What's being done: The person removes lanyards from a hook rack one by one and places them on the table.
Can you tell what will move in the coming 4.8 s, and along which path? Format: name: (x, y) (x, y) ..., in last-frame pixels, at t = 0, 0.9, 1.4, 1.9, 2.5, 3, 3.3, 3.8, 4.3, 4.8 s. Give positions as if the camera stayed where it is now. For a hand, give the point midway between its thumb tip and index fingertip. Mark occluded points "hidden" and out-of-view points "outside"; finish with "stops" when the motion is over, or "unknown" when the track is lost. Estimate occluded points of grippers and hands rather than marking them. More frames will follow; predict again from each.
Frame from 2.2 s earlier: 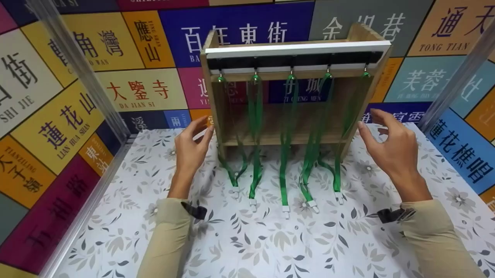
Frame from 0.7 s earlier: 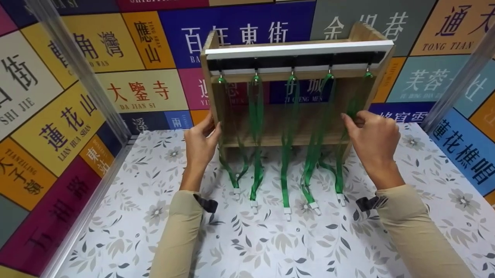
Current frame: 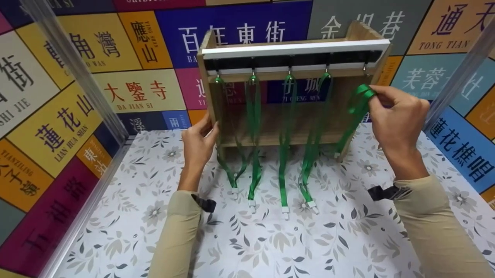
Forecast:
green lanyard: (353, 114) (350, 162) (351, 155) (349, 169) (347, 178) (345, 176) (343, 174) (333, 166) stops
right hand: (374, 84) (366, 117) (363, 118) (349, 154) (353, 171) (349, 169) (348, 167) (350, 157) (330, 127) (318, 118)

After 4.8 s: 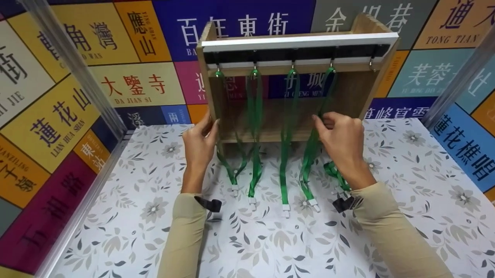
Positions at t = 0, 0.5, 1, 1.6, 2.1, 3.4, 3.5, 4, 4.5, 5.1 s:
green lanyard: (314, 141) (320, 129) (313, 151) (318, 197) (315, 190) (302, 186) stops
right hand: (321, 114) (330, 96) (324, 125) (324, 183) (326, 175) (315, 178) (316, 176) (303, 144) (284, 131) (284, 127)

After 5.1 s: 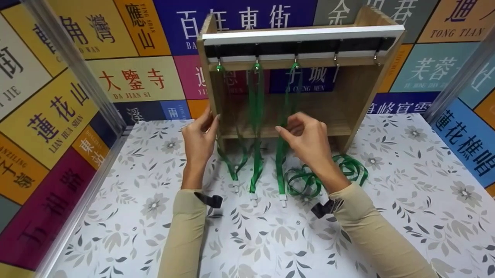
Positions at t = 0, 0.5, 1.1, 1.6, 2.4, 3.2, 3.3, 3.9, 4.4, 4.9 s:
green lanyard: (282, 135) (284, 133) (277, 116) (284, 167) (295, 197) (338, 209) (335, 207) (305, 221) (288, 222) (297, 222)
right hand: (286, 123) (286, 117) (281, 97) (280, 141) (309, 175) (360, 194) (355, 193) (312, 209) (291, 212) (287, 198)

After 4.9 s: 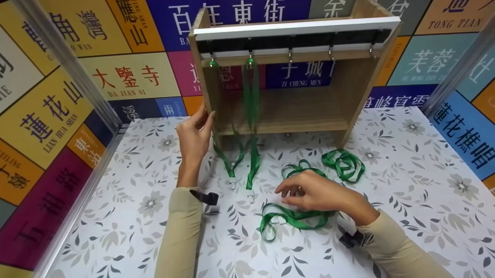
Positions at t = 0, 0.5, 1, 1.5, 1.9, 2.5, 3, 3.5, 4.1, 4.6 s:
green lanyard: (253, 127) (253, 127) (253, 127) (252, 124) (251, 118) (255, 120) (257, 161) (251, 123) (253, 139) (260, 144)
right hand: (283, 194) (272, 156) (261, 119) (252, 115) (252, 108) (251, 94) (258, 147) (263, 109) (263, 114) (268, 124)

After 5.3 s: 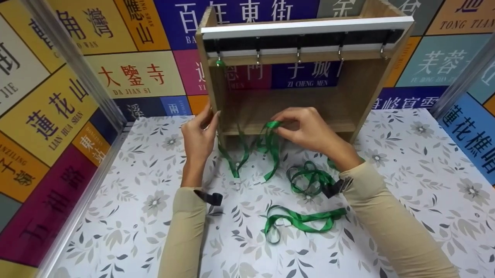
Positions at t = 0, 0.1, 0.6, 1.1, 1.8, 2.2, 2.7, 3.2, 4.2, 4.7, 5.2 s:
green lanyard: (269, 145) (268, 148) (261, 169) (269, 163) (269, 164) (270, 165) (263, 176) stops
green lanyard: (230, 140) (230, 140) (230, 140) (230, 140) (230, 140) (230, 140) (230, 140) (230, 140) (230, 140) (225, 134) (228, 127)
right hand: (279, 125) (277, 131) (274, 159) (285, 156) (287, 153) (288, 154) (287, 158) (282, 149) (227, 109) (225, 106) (230, 96)

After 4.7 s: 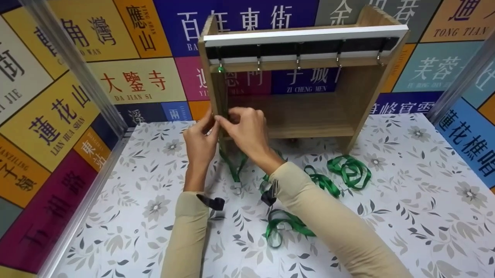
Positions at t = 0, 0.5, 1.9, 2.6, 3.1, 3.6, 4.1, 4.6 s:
green lanyard: (227, 139) (229, 132) (233, 159) (229, 144) (234, 122) (235, 168) (238, 174) (238, 175)
right hand: (226, 111) (231, 101) (235, 139) (236, 110) (238, 91) (233, 143) (248, 139) (236, 147)

